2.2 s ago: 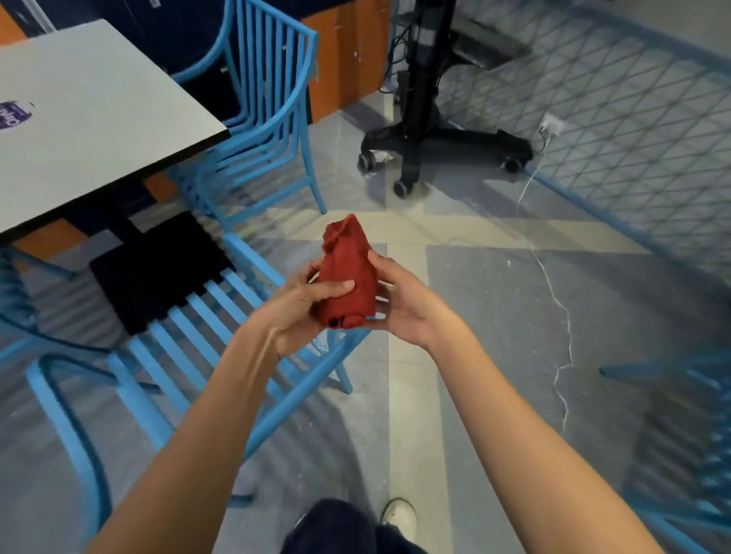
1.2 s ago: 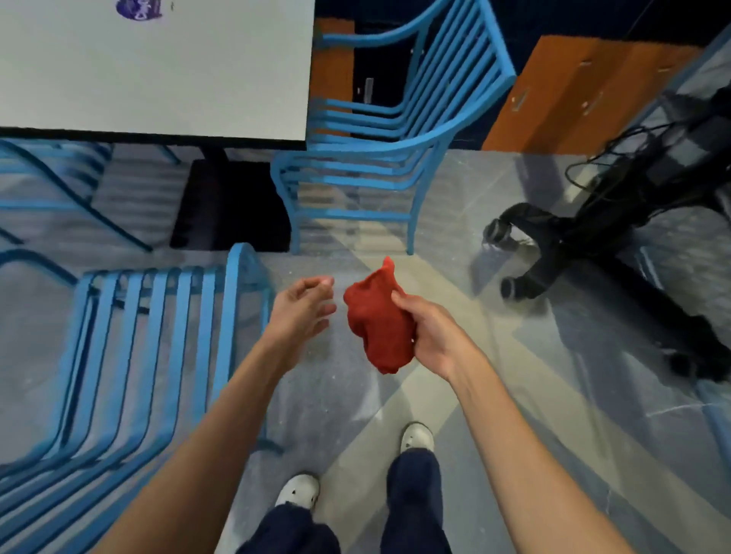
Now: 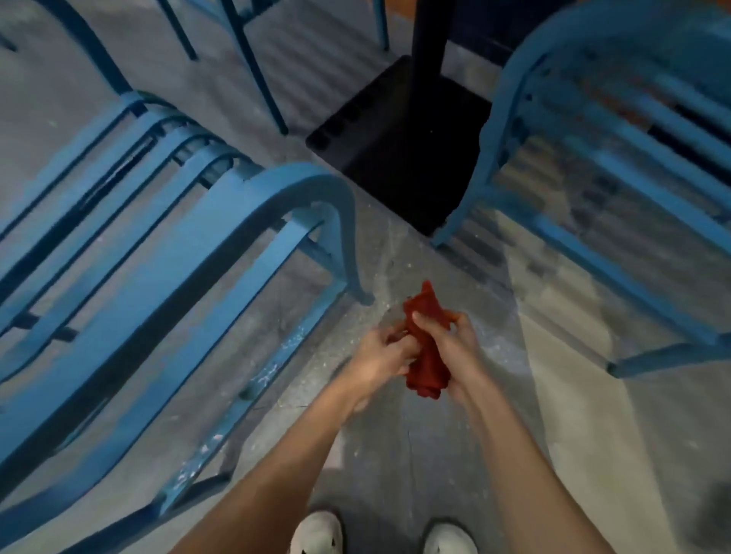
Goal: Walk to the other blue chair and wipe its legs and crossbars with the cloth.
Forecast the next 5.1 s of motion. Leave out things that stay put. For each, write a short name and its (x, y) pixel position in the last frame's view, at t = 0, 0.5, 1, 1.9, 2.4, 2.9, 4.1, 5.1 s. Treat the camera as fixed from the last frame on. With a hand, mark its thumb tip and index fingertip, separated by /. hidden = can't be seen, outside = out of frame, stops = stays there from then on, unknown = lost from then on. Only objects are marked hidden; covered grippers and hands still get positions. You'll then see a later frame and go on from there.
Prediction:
red cloth: (426, 344) (386, 320) (364, 319) (362, 322) (357, 322) (353, 317) (354, 318) (347, 320)
left hand: (416, 347)/(428, 335) (352, 268)/(338, 253) (352, 263)/(339, 255) (355, 267)/(344, 262) stops
right hand: (411, 317)/(428, 314) (390, 290)/(388, 297) (369, 301)/(363, 302) (371, 305)/(367, 302) (362, 305)/(359, 305) (367, 302)/(367, 292) (365, 296)/(362, 296) (359, 297)/(358, 297)

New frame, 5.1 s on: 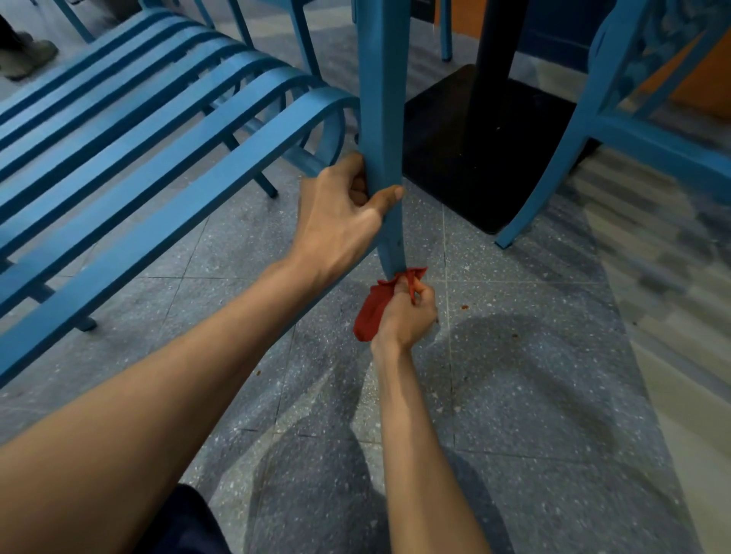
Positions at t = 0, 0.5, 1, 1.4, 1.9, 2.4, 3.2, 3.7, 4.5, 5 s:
red cloth: (379, 306) (385, 288) (379, 276) (387, 256) (388, 266) (393, 288) (456, 303) (427, 344) (405, 308) (413, 310)
left hand: (404, 181)/(383, 176) (402, 183)/(383, 178) (401, 182)/(384, 176) (402, 181)/(385, 173) (401, 181)/(384, 178) (401, 185)/(384, 186) (417, 285)/(405, 270) (425, 305)/(404, 295) (385, 292)/(392, 289) (387, 300)/(390, 289)
right hand: (399, 276)/(398, 274) (405, 257)/(405, 244) (397, 253)/(402, 236) (406, 231)/(408, 215) (405, 236)/(402, 223) (411, 251)/(402, 244) (436, 280)/(437, 276) (418, 305)/(401, 304) (397, 287)/(385, 269) (402, 281)/(388, 269)

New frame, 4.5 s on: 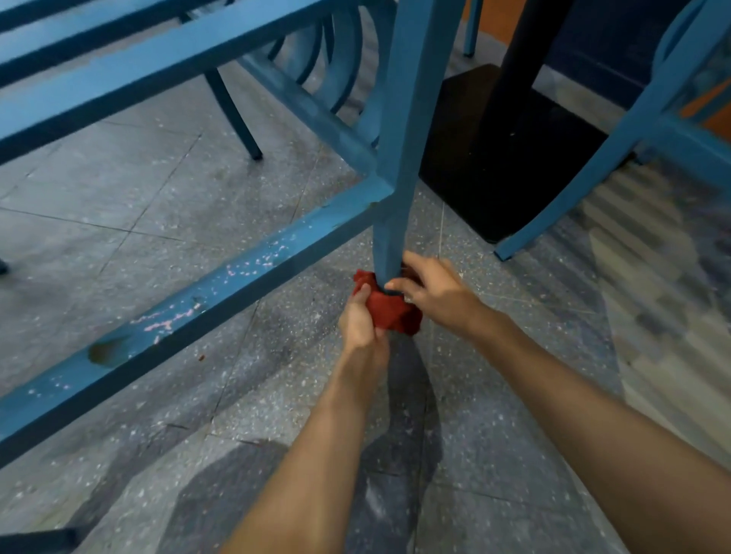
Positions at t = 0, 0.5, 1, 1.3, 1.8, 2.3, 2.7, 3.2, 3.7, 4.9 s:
red cloth: (389, 307) (399, 311) (396, 305) (396, 295) (409, 293) (403, 281) (393, 289) (399, 289) (399, 287) (403, 310)
left hand: (369, 286)/(377, 283) (371, 295)/(376, 283) (375, 283)/(374, 269) (384, 276)/(369, 248) (391, 270)/(377, 242) (375, 247)/(363, 229) (374, 257)/(363, 230) (385, 258)/(371, 237) (385, 261)/(374, 237) (393, 293)/(378, 270)
right hand: (387, 281)/(376, 257) (393, 276)/(379, 259) (394, 265)/(379, 251) (394, 264)/(375, 243) (398, 263)/(378, 242) (401, 261)/(381, 253) (396, 264)/(379, 244) (421, 245)/(405, 211) (399, 212)/(378, 185) (397, 215)/(379, 184)

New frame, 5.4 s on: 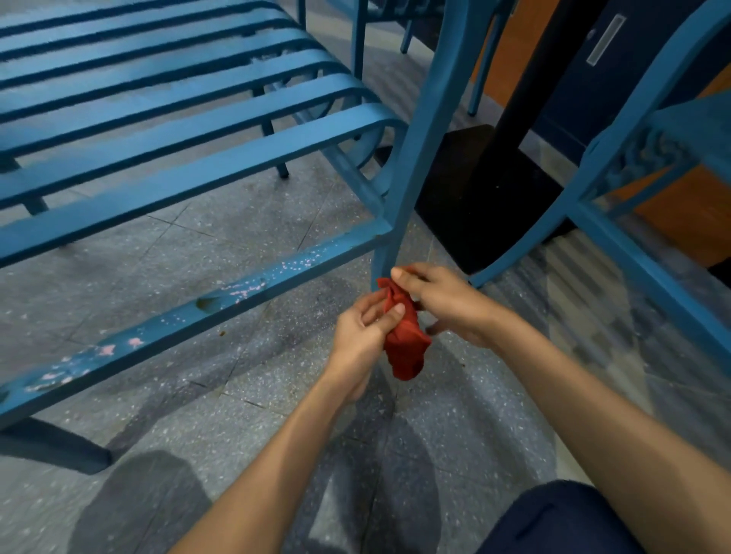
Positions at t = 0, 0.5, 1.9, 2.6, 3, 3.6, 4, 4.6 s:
red cloth: (403, 332) (423, 261) (329, 250) (326, 266) (303, 271) (290, 275) (332, 254) (320, 258)
left hand: (402, 312)/(387, 294) (365, 246)/(369, 229) (195, 333)/(204, 294) (187, 338)/(193, 290) (166, 339)/(175, 296) stops
right hand: (391, 269)/(387, 271) (407, 228)/(425, 206) (318, 231)/(331, 226) (316, 238)/(311, 232) (292, 253)/(291, 240) (276, 254)/(278, 243) (330, 224)/(334, 221) (320, 231)/(323, 230)

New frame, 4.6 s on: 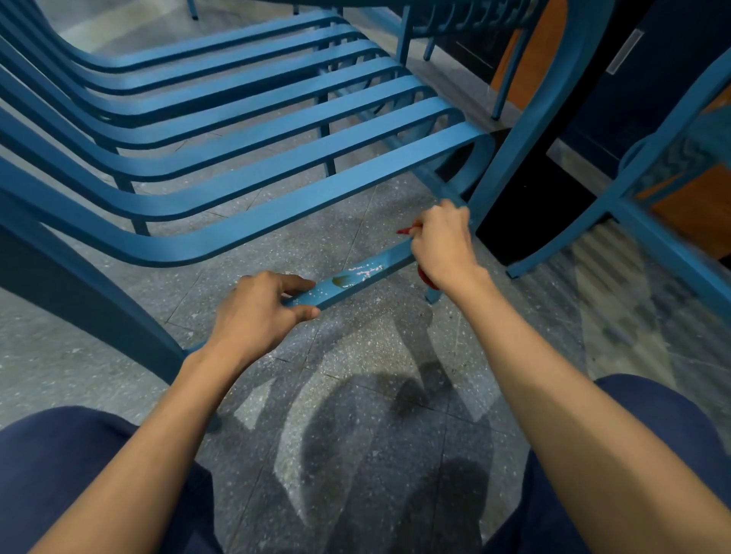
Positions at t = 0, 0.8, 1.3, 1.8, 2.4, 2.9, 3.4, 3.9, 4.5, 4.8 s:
red cloth: (418, 248) (374, 257) (376, 250) (420, 262) (392, 265) (367, 271) (327, 280) (393, 254) (439, 241) (396, 283)
left hand: (321, 310)/(315, 281) (323, 308)/(315, 282) (325, 307)/(317, 282) (325, 305)/(316, 282) (322, 308)/(317, 282) (305, 317)/(292, 299) (307, 316)/(293, 298) (309, 311)/(291, 291) (302, 307)/(287, 287) (304, 312)/(285, 292)
right hand: (421, 226)/(419, 225) (369, 251)/(363, 243) (377, 241)/(375, 235) (403, 228)/(400, 222) (386, 248)/(374, 247) (379, 274)/(363, 265) (336, 287)/(327, 277) (405, 260)/(399, 247) (447, 206)/(438, 212) (379, 249)/(369, 248)

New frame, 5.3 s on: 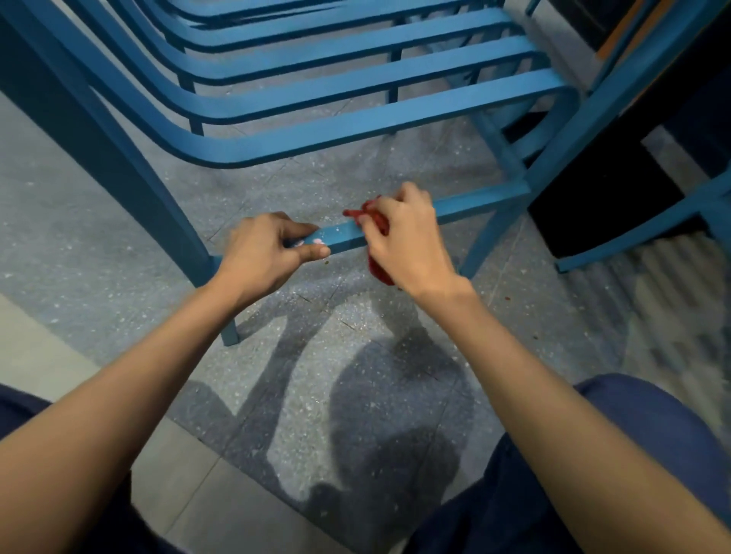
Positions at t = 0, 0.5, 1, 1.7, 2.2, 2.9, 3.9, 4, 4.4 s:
red cloth: (376, 238) (480, 210) (401, 223) (368, 233) (303, 247) (314, 258) (277, 263) (297, 254) (254, 273)
left hand: (330, 244)/(318, 223) (330, 242)/(317, 218) (316, 252)/(319, 226) (279, 263)/(290, 229) (213, 291)/(190, 310) (197, 269)/(196, 243) stops
right hand: (367, 208)/(370, 206) (487, 171)/(489, 175) (411, 225)/(399, 210) (369, 208)/(360, 202) (306, 242)/(295, 225) (303, 204)/(305, 199) (273, 233)/(269, 216) (296, 217)/(292, 221) (248, 251)/(239, 231)

